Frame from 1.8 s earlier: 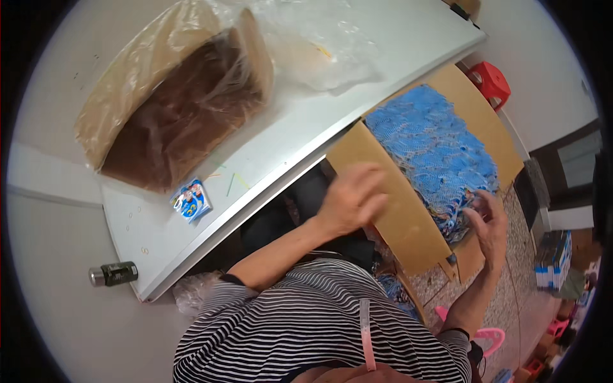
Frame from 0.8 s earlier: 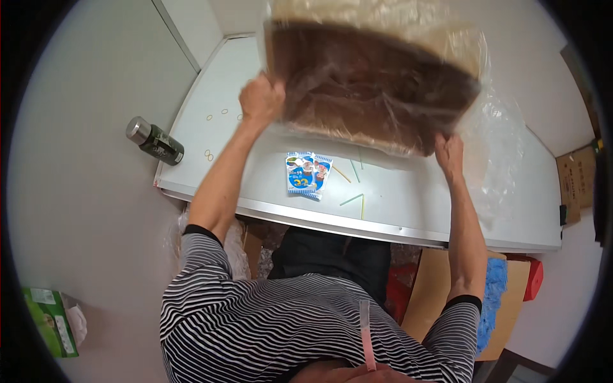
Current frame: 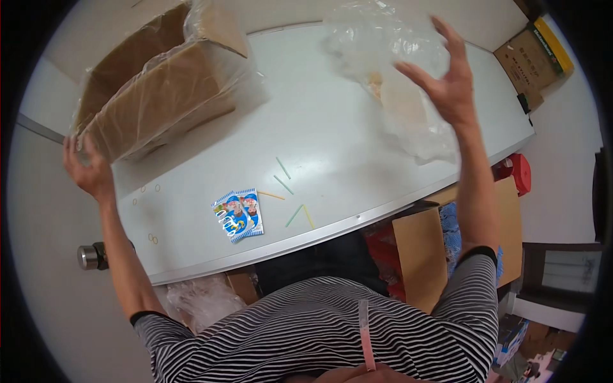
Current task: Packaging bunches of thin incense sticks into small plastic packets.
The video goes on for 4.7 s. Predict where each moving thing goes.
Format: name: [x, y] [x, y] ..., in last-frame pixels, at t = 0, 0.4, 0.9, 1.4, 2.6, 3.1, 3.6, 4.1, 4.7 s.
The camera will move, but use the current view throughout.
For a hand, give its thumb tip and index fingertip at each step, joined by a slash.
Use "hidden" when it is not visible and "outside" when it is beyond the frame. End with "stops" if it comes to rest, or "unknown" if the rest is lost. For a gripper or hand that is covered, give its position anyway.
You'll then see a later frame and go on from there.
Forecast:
plastic-lined cardboard box: [161, 84] [151, 134] stops
large clear plastic bag of sticks: [393, 84] [390, 82] [361, 96] [354, 102] stops
bunch of colored sticks: hidden hidden hidden hidden hidden hidden [372, 81] [371, 93] [322, 161]
left hand: [93, 132]/[77, 133] [356, 87]/[317, 76] [264, 77]/[263, 80] [278, 111]/[247, 95] [229, 215]/[220, 214] [222, 216]/[219, 216] [210, 219]/[203, 217] [284, 141]/[274, 132] [316, 120]/[326, 134]
right hand: [390, 67]/[417, 27] [329, 120]/[328, 119] [391, 120]/[389, 110] [354, 110]/[360, 98] [364, 119]/[361, 110] [370, 114]/[366, 108] [368, 88]/[372, 92] [367, 82]/[363, 92] [314, 148]/[305, 158]

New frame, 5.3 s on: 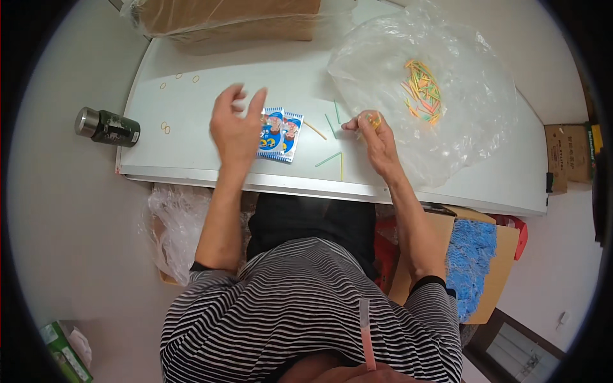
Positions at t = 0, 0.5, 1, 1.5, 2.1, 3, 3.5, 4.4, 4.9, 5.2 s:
small blue printed packet: [270, 132] [273, 129] [268, 109] [308, 127] [347, 165] [344, 166] [348, 161] [389, 174] [395, 173] [395, 173]
bunch of colored sticks: [374, 122] [368, 135] [372, 136] [373, 137] [382, 132] [351, 146] hidden hidden hidden hidden
left hand: [270, 94]/[248, 88] [267, 129]/[259, 132] [265, 116]/[265, 121] [306, 123]/[301, 134] [342, 162]/[340, 163] [343, 157]/[345, 146] [337, 160]/[338, 145] [271, 132]/[252, 127] [277, 138]/[262, 133] [274, 142]/[260, 135]
right hand: [361, 120]/[355, 123] [361, 132]/[355, 128] [375, 125]/[368, 123] [377, 125]/[369, 124] [397, 120]/[382, 119] [369, 132]/[344, 119] [354, 170]/[356, 163] [392, 164]/[397, 165] [440, 88]/[444, 103] [422, 79]/[429, 93]

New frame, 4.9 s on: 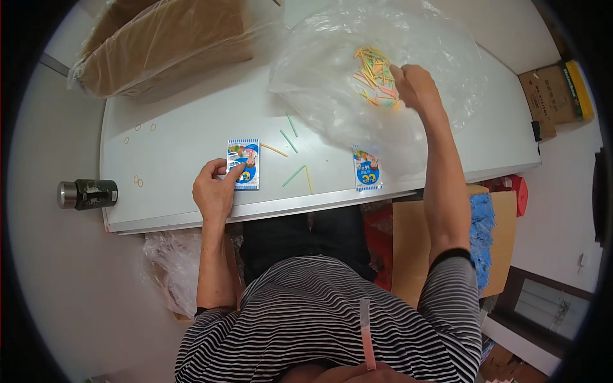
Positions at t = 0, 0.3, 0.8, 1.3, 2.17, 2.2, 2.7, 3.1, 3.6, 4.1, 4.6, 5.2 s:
bunch of colored sticks: hidden hidden [389, 75] [396, 67] [357, 103] [356, 103] [345, 110] [347, 116] [348, 117] [327, 136] [329, 134] [325, 150]
left hand: [240, 167]/[226, 165] [239, 172]/[224, 168] [241, 172]/[228, 166] [218, 155]/[210, 147] [327, 94]/[357, 87] [326, 94]/[355, 87] [308, 98]/[336, 98] [299, 108]/[327, 108] [222, 162]/[207, 158] [245, 164]/[228, 165] [229, 161]/[227, 166] [235, 160]/[226, 164]
right hand: [392, 70]/[401, 84] [375, 64]/[387, 75] [387, 70]/[392, 75] [400, 56]/[391, 57] [345, 102]/[345, 97] [345, 102]/[345, 97] [338, 103]/[336, 100] [352, 90]/[344, 93] [346, 97]/[339, 104] [312, 132]/[312, 132] [316, 132]/[313, 130] [319, 154]/[327, 148]

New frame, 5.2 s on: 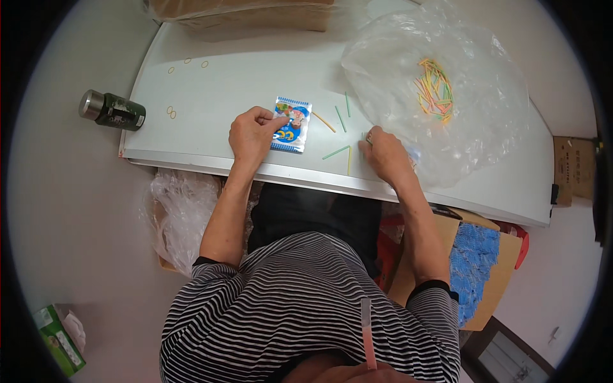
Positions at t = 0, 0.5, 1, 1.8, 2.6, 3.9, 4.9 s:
small blue printed packet: [291, 124] [291, 124] [291, 124] [293, 122] [324, 136] [360, 153] [348, 108]
bunch of colored sticks: [372, 140] [387, 141] [389, 126] [386, 128] [395, 131] [390, 128] hidden
left hand: [284, 120]/[273, 120] [283, 112]/[275, 115] [285, 115]/[278, 119] [279, 115]/[277, 110] [320, 127]/[318, 133] [360, 144]/[360, 146] [344, 97]/[346, 93]
right hand: [365, 141]/[374, 139] [388, 123]/[383, 130] [380, 114]/[376, 117] [376, 118]/[372, 119] [403, 109]/[395, 109] [405, 106]/[388, 107] [390, 103]/[377, 94]

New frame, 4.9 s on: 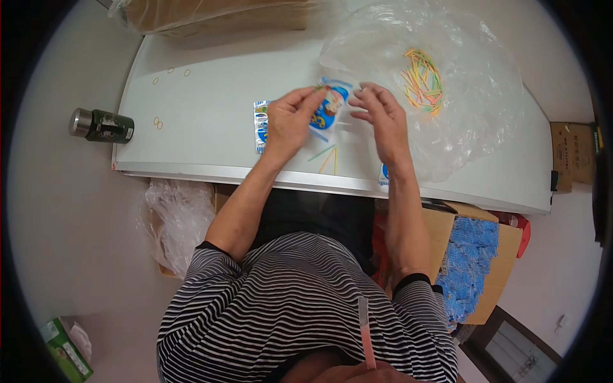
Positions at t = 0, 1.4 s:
small blue printed packet: [327, 107] [311, 140]
left hand: [322, 95]/[325, 91] [303, 131]/[307, 124]
right hand: [370, 98]/[358, 90] [363, 127]/[363, 125]

